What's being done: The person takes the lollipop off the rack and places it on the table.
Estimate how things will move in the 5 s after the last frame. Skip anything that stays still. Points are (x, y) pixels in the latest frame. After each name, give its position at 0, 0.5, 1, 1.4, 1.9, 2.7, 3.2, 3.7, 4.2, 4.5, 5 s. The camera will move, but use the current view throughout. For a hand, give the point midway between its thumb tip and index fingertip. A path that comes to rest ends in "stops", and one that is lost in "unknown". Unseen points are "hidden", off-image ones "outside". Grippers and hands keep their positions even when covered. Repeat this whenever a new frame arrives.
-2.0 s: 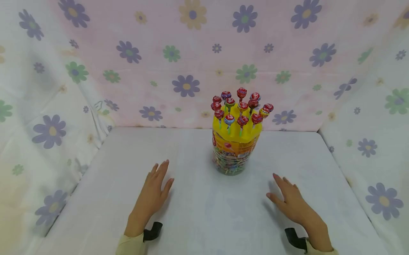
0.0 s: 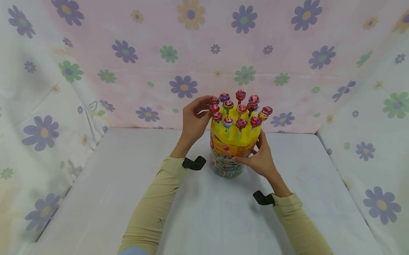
dark red lollipop with yellow stick: (215, 101) (208, 97) (202, 107) (194, 121) (190, 136) (193, 144) stops
left hand: (208, 103) (204, 100) (197, 109) (191, 123) (187, 138) (188, 144) (188, 144) (182, 142) (192, 126) (199, 115) (208, 112)

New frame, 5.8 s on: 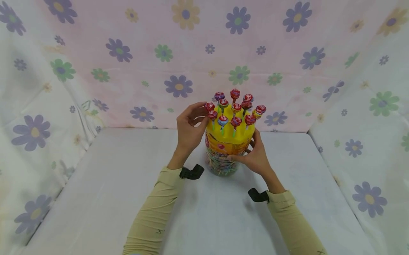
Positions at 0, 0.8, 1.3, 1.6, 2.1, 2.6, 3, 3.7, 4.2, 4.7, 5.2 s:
bright red lollipop: (210, 107) (199, 104) (189, 116) (184, 124) (181, 135) (180, 142) stops
left hand: (203, 109) (195, 108) (185, 119) (181, 127) (177, 138) (176, 144) (176, 145) (177, 145) (180, 143) (191, 132) (203, 123)

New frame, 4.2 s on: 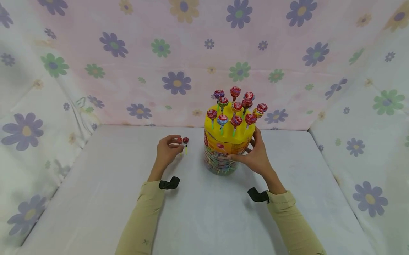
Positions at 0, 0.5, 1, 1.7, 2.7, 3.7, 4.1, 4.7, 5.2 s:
dark red lollipop with green stick: (212, 115) (212, 115) (212, 115) (212, 112) (194, 121) (175, 143) (173, 145) (173, 142) (174, 142)
left hand: (179, 141) (189, 130) (201, 122) (207, 115) (189, 124) (172, 145) (169, 148) (169, 144) (169, 144)

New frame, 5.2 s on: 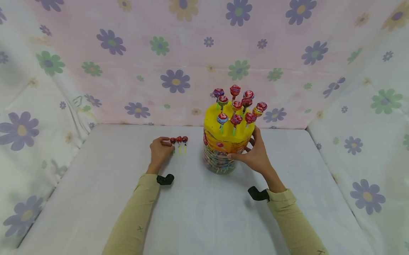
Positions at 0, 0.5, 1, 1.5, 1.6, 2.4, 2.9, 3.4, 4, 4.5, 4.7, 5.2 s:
blue lollipop: (222, 119) (222, 119) (222, 119) (222, 119) (222, 119) (222, 119) (224, 119) (223, 118) (218, 118) (209, 124) (207, 125) (201, 130)
left hand: (168, 143) (167, 144) (168, 141) (180, 135) (184, 134) (212, 124) (218, 123) (218, 121) (213, 121) (205, 127) (202, 129) (197, 133)

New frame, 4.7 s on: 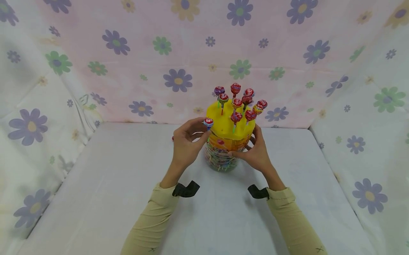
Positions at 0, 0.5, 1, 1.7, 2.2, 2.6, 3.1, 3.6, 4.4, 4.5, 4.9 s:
blue lollipop: (208, 123) (203, 128) (191, 133) (169, 140) stops
left hand: (204, 126) (198, 131) (189, 136) (167, 142) (163, 143) (163, 141) (164, 142) (162, 143) (179, 119) (184, 115) (199, 100)

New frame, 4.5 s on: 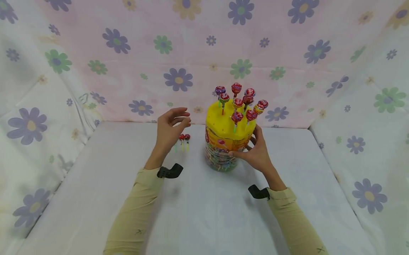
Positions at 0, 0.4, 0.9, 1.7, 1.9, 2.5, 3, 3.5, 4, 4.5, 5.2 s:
purple lollipop: (220, 91) (220, 91) (220, 91) (215, 87) (211, 90) (193, 107) (180, 121) (170, 138) (163, 142) stops
left hand: (184, 115) (199, 99) (212, 96) (210, 91) (205, 94) (190, 111) (177, 125) (166, 141) (158, 145) (157, 142) (156, 141)

